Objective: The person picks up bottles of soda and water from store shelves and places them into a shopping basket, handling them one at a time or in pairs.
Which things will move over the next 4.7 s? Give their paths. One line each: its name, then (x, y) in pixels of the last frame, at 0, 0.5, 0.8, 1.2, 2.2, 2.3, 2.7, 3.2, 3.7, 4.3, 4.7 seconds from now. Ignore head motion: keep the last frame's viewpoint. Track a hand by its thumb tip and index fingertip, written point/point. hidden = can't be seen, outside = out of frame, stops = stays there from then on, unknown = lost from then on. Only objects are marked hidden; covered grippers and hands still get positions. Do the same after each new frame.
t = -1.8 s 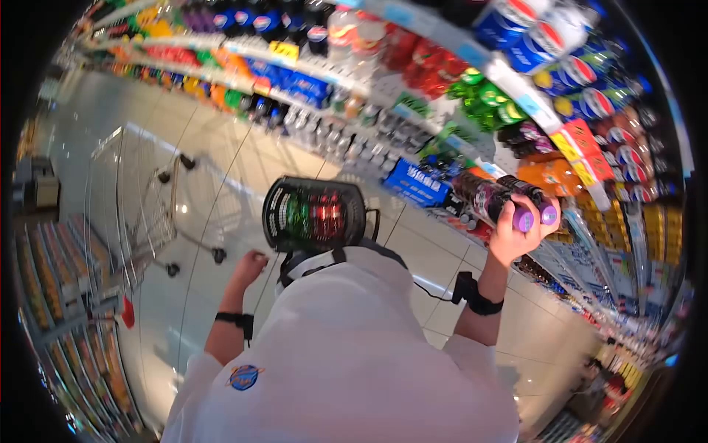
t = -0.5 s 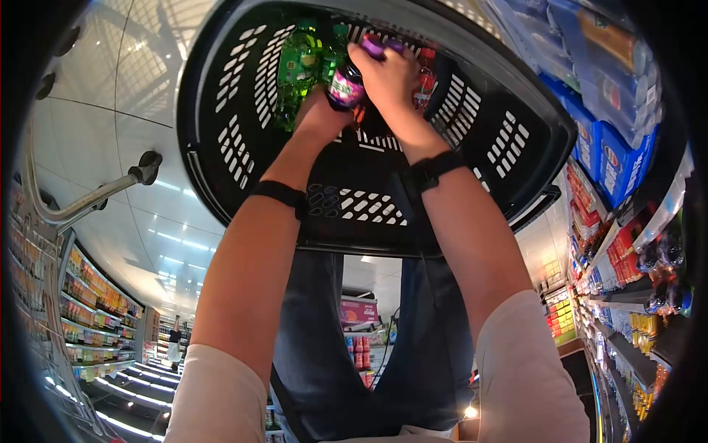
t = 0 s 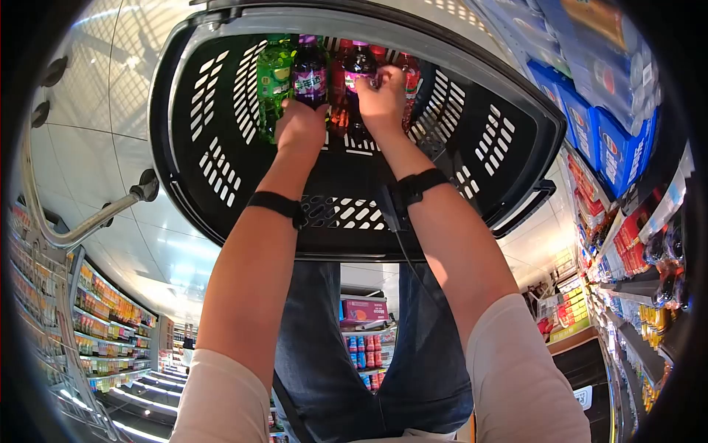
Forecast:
purple grape soda bottle: (360, 78) (343, 83) (341, 92) stops
left hand: (324, 108)/(291, 112) (318, 109)/(303, 116) (346, 139)/(330, 141) (357, 258)/(339, 251) outside outside outside outside outside outside outside
right hand: (355, 79)/(377, 72) (351, 114)/(360, 103) (435, 158)/(428, 139) (609, 332)/(611, 321) unknown

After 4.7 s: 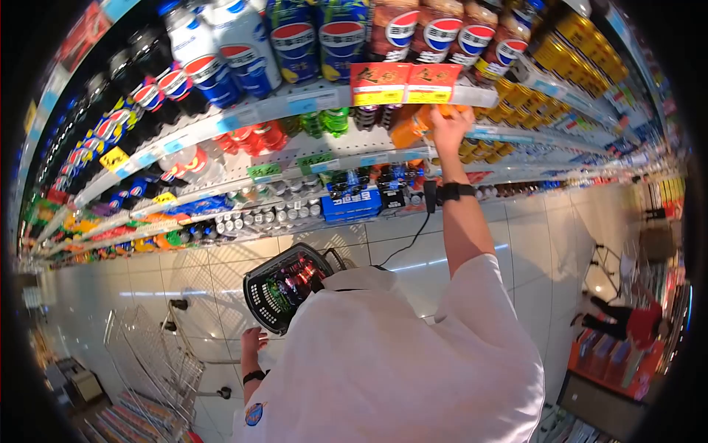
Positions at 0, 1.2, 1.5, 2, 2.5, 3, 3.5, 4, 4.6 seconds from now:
orange Mirinda bottle: (410, 124) hidden hidden (227, 310) (210, 345) (192, 342) (219, 313) (270, 290) (300, 277)
orange Mirinda bottle: (424, 128) (303, 288) (275, 306) (264, 343) (253, 376) (239, 368) (246, 325) (269, 283) (301, 289)
left hand: (258, 327)/(261, 328) (305, 345)/(305, 274) (273, 358)/(274, 275) (265, 370)/(246, 350) (242, 388)/(230, 381) (220, 383)/(212, 379) (225, 343)/(194, 306) (264, 297)/(261, 287) (305, 280)/(294, 282)
right hand: (433, 106)/(443, 102) (282, 258)/(274, 241) (234, 272)/(234, 260) (226, 301)/(227, 317) (221, 350)/(222, 360) (196, 330)/(199, 343) (217, 267)/(214, 285) (265, 246)/(264, 256) (304, 270)/(306, 274)

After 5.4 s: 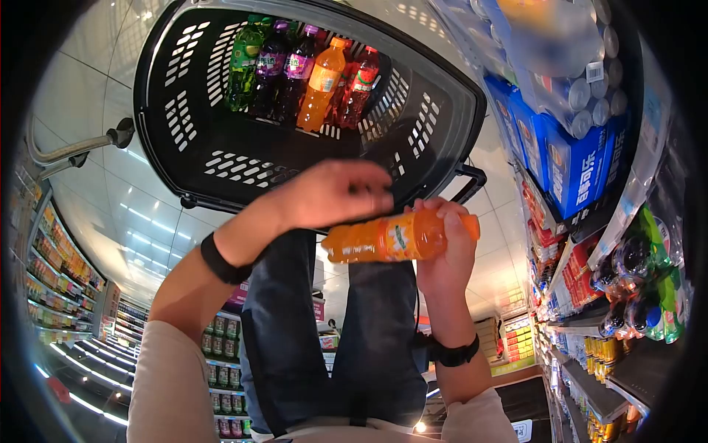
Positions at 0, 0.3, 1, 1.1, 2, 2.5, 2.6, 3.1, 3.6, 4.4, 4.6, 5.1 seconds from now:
orange Mirinda bottle: (398, 237) (389, 178) (348, 92) (348, 91) (327, 73) stops
left hand: (382, 206)/(382, 181) (363, 204)/(359, 167) (359, 115)/(336, 109) (358, 113)/(336, 107) (298, 285)/(285, 277) (201, 355)/(187, 327) (198, 359)/(185, 330) (156, 365)/(158, 347) outside/(179, 442) (89, 358)/(88, 340) (85, 360)/(84, 345) (76, 366)/(76, 347)
right hand: (449, 215)/(442, 214) (410, 210)/(419, 179) (365, 307)/(363, 305) (369, 305)/(367, 304) (383, 291)/(382, 285) (480, 368)/(470, 356) (477, 383)/(459, 372) (440, 411)/(462, 387) (521, 412)/(533, 398) unknown

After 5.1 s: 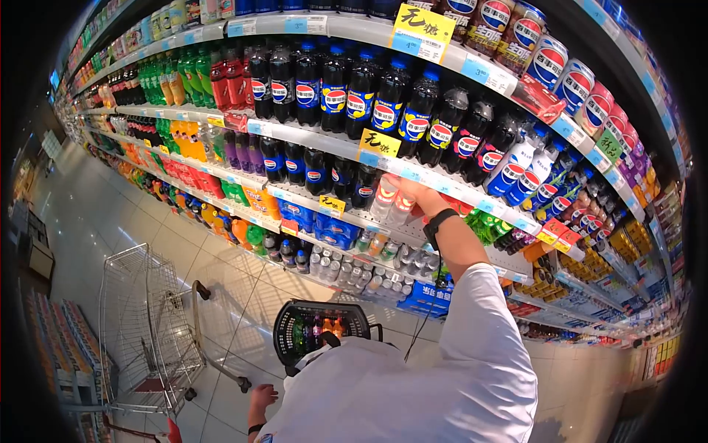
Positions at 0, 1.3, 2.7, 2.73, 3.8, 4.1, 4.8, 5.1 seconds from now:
clear bottle with pink label: (384, 197) (382, 206) (333, 339) (330, 338) (348, 333) stops
clear bottle with pink label: (403, 205) (401, 214) (343, 333) (344, 333) (350, 347) (353, 344) (351, 340) (347, 344)
left hand: (270, 387)/(272, 385) (282, 385)/(285, 383) (331, 342)/(326, 331) (329, 341)/(323, 332) (354, 337)/(344, 338) (353, 344)/(343, 345) (340, 348)/(343, 343) (340, 346)/(341, 336)
right hand: (385, 178)/(392, 170) (387, 208)/(401, 198) (337, 330)/(338, 321) (338, 330)/(338, 322) (351, 341)/(348, 338) (355, 339)/(351, 335) (353, 333)/(351, 329) (343, 328)/(343, 323)

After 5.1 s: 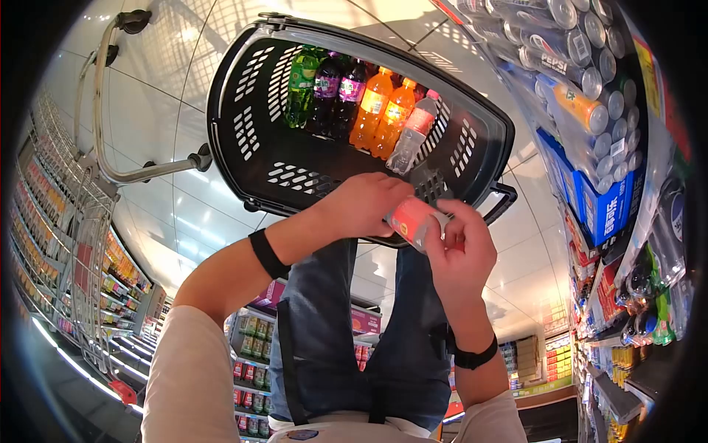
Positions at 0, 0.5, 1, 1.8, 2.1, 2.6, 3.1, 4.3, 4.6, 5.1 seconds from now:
clear bottle with pink label: (412, 220) (303, 79) (287, 83) (244, 118) stops
black plastic shopping basket: (358, 131) (358, 131) (358, 131) (342, 145) (314, 160) (238, 304) stops
left hand: (389, 223)/(408, 191) (308, 109)/(289, 96) (301, 103)/(287, 102) (307, 231)/(296, 195) (299, 223)/(287, 197) (218, 286)/(222, 277) (226, 341)/(233, 326) (218, 397)/(218, 379) (167, 357)/(169, 343) (144, 314)/(149, 301)
right hand: (431, 224)/(442, 209) (403, 311)/(398, 303) (421, 306)/(416, 300) (483, 326)/(483, 324) (479, 360)/(486, 348) (455, 421)/(450, 417) (492, 407)/(491, 392) (451, 393)/(450, 383) (411, 418)/(411, 405) (368, 437)/(369, 426)

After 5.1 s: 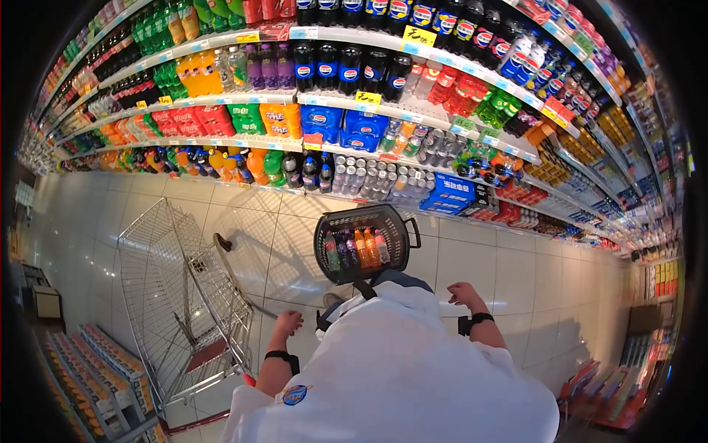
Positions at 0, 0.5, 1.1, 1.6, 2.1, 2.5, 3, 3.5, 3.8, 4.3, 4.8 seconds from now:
left hand: (300, 315)/(301, 316) (301, 307)/(302, 309) (307, 304)/(309, 308) (317, 293)/(317, 295) (314, 294)/(315, 297) (308, 298)/(309, 300) (305, 312)/(306, 314) (307, 305)/(309, 309) (315, 285)/(317, 290) (325, 270)/(326, 274) (317, 248)/(317, 253)
right hand: (450, 288)/(447, 289) (446, 284)/(443, 284) (440, 259)/(437, 261) (446, 235)/(445, 243) (444, 235)/(441, 247) (450, 265)/(444, 271) (452, 295)/(448, 298) (445, 255)/(440, 258) (445, 236)/(441, 239) (449, 213)/(447, 218) (447, 211)/(444, 215)

